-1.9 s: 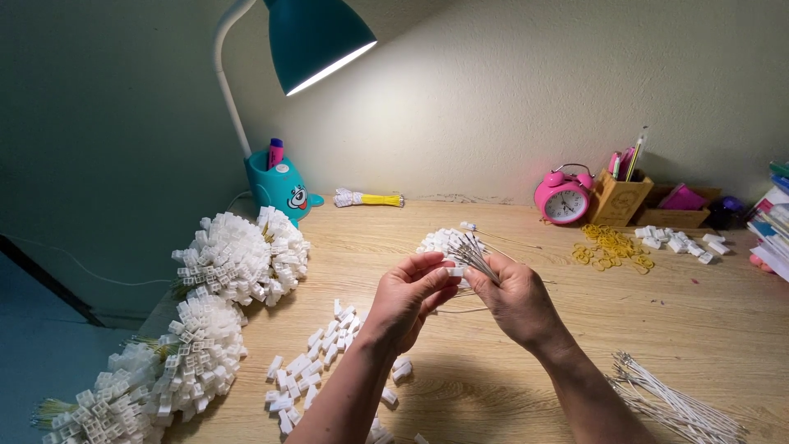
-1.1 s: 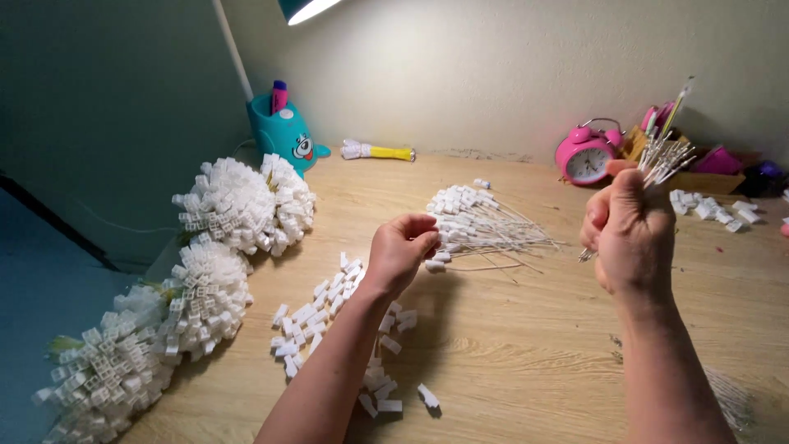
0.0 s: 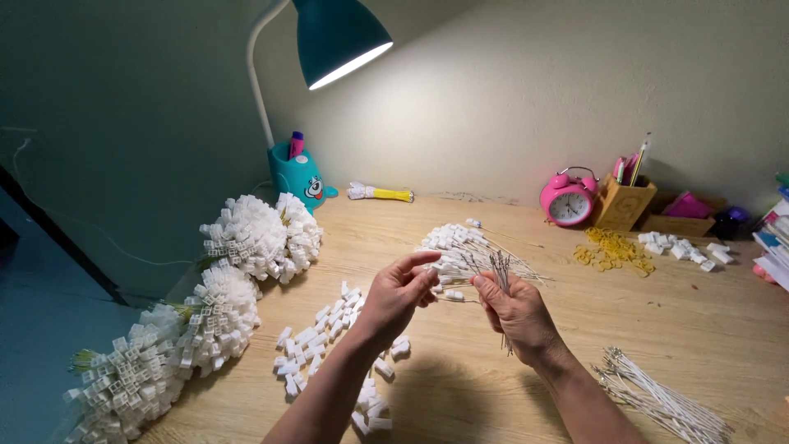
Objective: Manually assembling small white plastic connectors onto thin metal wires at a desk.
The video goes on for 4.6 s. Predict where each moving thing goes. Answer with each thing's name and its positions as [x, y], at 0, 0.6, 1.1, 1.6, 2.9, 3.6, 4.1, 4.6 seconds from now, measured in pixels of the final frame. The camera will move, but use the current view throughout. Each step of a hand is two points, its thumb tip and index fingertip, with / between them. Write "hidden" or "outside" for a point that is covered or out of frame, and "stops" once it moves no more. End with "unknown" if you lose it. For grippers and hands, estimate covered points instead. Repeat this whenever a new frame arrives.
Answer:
bundle of thin metal-tipped wires: [502, 276] [493, 272] [486, 276] [483, 278] [475, 281] [527, 264] [496, 282] [488, 282]
small white plastic connector: [430, 268] [450, 273] [438, 274] [440, 274] [454, 286] hidden hidden hidden
left hand: [439, 279]/[443, 264] [447, 271]/[454, 270] [428, 265]/[428, 265] [432, 265]/[431, 266] [448, 278]/[441, 280] [437, 277]/[424, 260] [406, 359]/[404, 339] [437, 275]/[441, 263]
right hand: [477, 275]/[475, 281] [466, 280]/[469, 279] [467, 288]/[469, 287] [470, 287]/[471, 293] [465, 287]/[469, 299] [512, 255]/[500, 262] [477, 280]/[465, 280] [468, 283]/[463, 287]

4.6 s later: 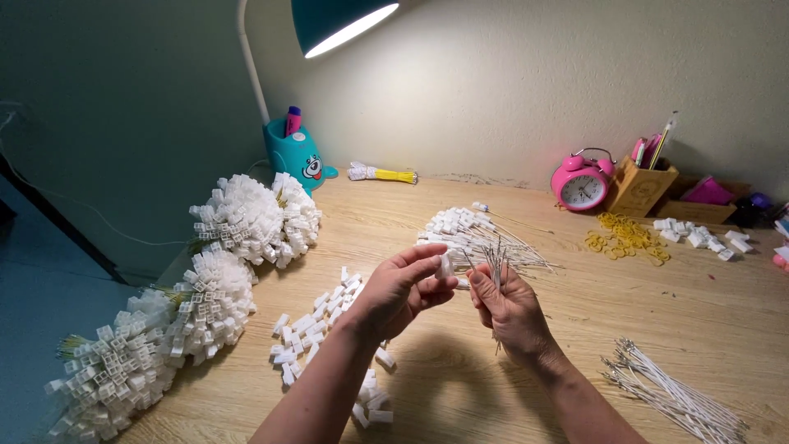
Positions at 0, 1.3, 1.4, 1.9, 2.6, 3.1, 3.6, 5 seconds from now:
small white plastic connector: [444, 264] [448, 282] [450, 278] [441, 266] [447, 272] [446, 272] [449, 279] [451, 281]
left hand: [442, 263]/[447, 250] [446, 263]/[448, 268] [444, 264]/[446, 265] [432, 258]/[437, 256] [443, 270]/[451, 254] [441, 269]/[448, 264] stops
right hand: [474, 272]/[469, 275] [474, 275]/[474, 282] [478, 273]/[478, 282] [473, 283]/[476, 294] [477, 279]/[480, 285] [477, 288]/[485, 297] [478, 286]/[485, 293] [478, 288]/[487, 302]

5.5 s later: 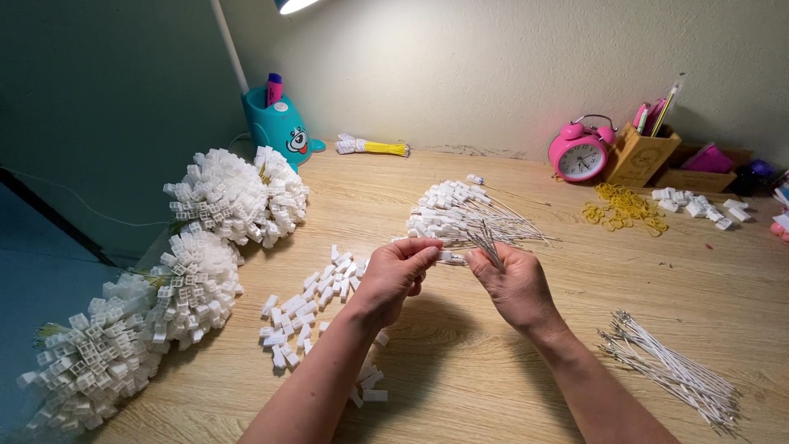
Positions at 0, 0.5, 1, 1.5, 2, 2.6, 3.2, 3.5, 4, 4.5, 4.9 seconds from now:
bundle of thin metal-tipped wires: [489, 248] [486, 248] [484, 252] [550, 220] [491, 249] [487, 254] [488, 253] [488, 252] [482, 254] [473, 263] [469, 267]
small white plastic connector: hidden hidden hidden hidden [416, 260] [435, 249] [437, 245] [441, 248] [445, 252] [448, 258] [446, 263]
left hand: [440, 248]/[441, 243] [443, 248]/[443, 242] [444, 253]/[445, 246] [439, 251]/[441, 243] [419, 250]/[427, 226] [431, 238]/[438, 226] [427, 232]/[438, 228] [432, 233]/[442, 231] [436, 238]/[445, 237] [441, 243]/[441, 248] [446, 243]/[442, 250]
right hand: [470, 258]/[474, 271] [471, 256]/[474, 269] [467, 260]/[471, 268] [532, 214]/[524, 228] [463, 255]/[462, 259] [454, 256]/[453, 252] [464, 260]/[462, 260] [466, 262]/[464, 262] [469, 263]/[471, 266] [460, 274]/[466, 270] [455, 275]/[460, 271]

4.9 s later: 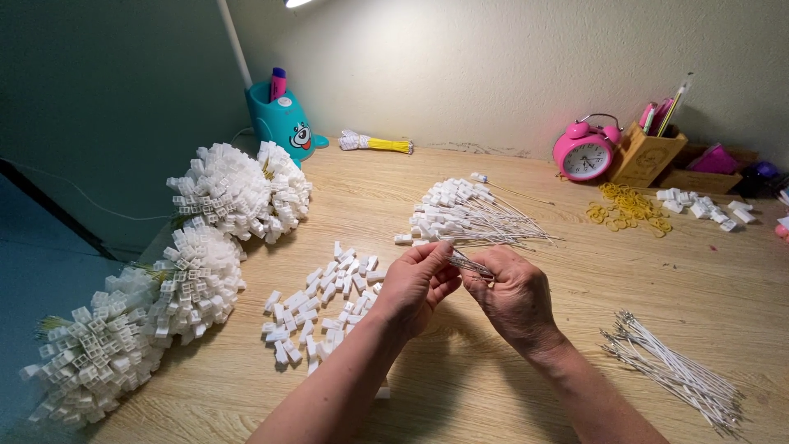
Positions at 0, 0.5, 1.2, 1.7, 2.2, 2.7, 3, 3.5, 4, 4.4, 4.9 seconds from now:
bundle of thin metal-tipped wires: [473, 265] [584, 219] [521, 253] [496, 276] [506, 252] [494, 250] [501, 247] [511, 247] [507, 242] [513, 244] [503, 248]
small white plastic connector: [450, 260] [433, 227] hidden hidden hidden hidden hidden hidden hidden hidden hidden
small white plastic connector: hidden hidden hidden hidden [426, 248] [465, 250] [462, 251] [468, 252] [453, 255] stops
left hand: [451, 240]/[446, 247] [440, 223]/[428, 226] [389, 311]/[396, 304] [383, 295]/[379, 300] [429, 256]/[425, 244] [466, 237]/[468, 236] [459, 239]/[462, 240] [457, 243]/[459, 247] [448, 249]/[454, 235] [448, 253]/[447, 229] [446, 251]/[447, 231]
right hand: [459, 272]/[464, 269] [561, 210]/[544, 220] [500, 244]/[486, 242] [479, 268]/[472, 273] [485, 250]/[476, 253] [478, 251]/[479, 267] [481, 251]/[478, 258] [488, 243]/[487, 262] [474, 251]/[479, 249] [487, 253]/[490, 250] [482, 257]/[483, 254]

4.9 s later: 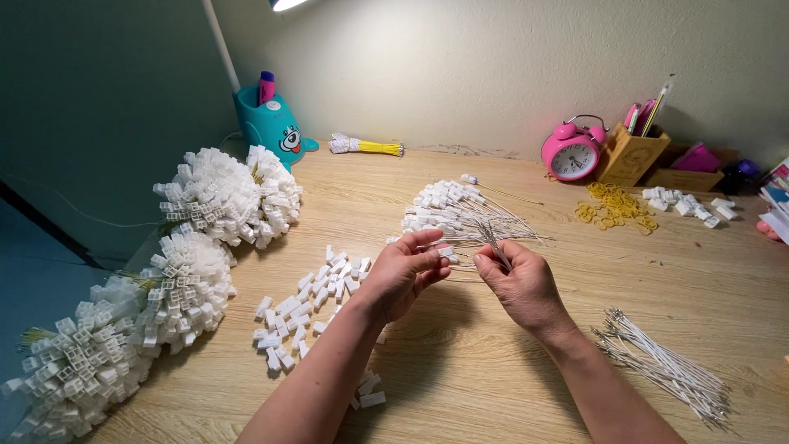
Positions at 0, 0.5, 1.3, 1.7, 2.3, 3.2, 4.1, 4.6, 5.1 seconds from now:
bundle of thin metal-tipped wires: [496, 248] [495, 249] [493, 253] [488, 254] [485, 253] [484, 264] [476, 255] [472, 259] [488, 253]
small white plastic connector: [445, 252] [446, 251] [450, 257] [453, 259] [457, 257] [443, 288] stops
left hand: [439, 253]/[440, 232] [439, 253]/[440, 233] [444, 257]/[443, 237] [446, 260]/[445, 238] [452, 255]/[447, 236] [376, 272]/[370, 262] [447, 244]/[451, 236] [455, 245]/[454, 248] [450, 245]/[453, 245]
right hand: [475, 257]/[476, 255] [479, 257]/[477, 260] [474, 263]/[475, 264] [474, 264]/[476, 267] [476, 254]/[471, 263] [473, 265]/[458, 263] [462, 260]/[459, 266] [458, 262]/[457, 268] [467, 258]/[470, 260]

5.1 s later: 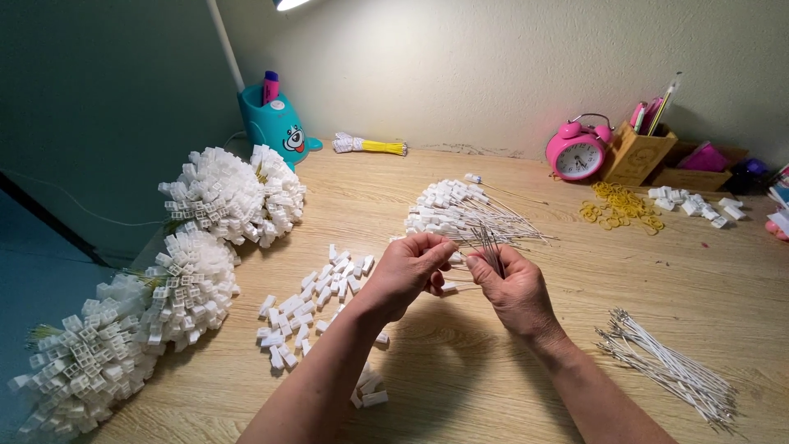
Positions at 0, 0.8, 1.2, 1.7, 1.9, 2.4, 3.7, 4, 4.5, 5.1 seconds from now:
bundle of thin metal-tipped wires: [492, 253] [499, 250] [497, 251] [494, 257] [486, 259] [487, 250] [499, 249] [500, 253] [493, 252] [509, 245]
small white plastic connector: [451, 250] [448, 252] [447, 252] [451, 258] [457, 261] [459, 257] [449, 295] stops
small white plastic connector: hidden hidden hidden hidden hidden hidden [414, 241] [457, 254] [460, 256] [451, 243]
left hand: [453, 244]/[457, 245] [440, 240]/[450, 238] [440, 235]/[451, 244] [447, 237]/[455, 250] [455, 240]/[459, 255] [460, 239]/[461, 250] [412, 250]/[407, 241] [456, 244]/[460, 236] [458, 246]/[464, 245] [447, 243]/[457, 233]
right hand: [471, 258]/[474, 260] [483, 254]/[486, 271] [484, 260]/[485, 269] [479, 266]/[479, 269] [477, 265]/[475, 267] [481, 252]/[475, 264] [479, 253]/[473, 252] [473, 259]/[476, 261] [473, 258]/[473, 268] [482, 251]/[483, 257]

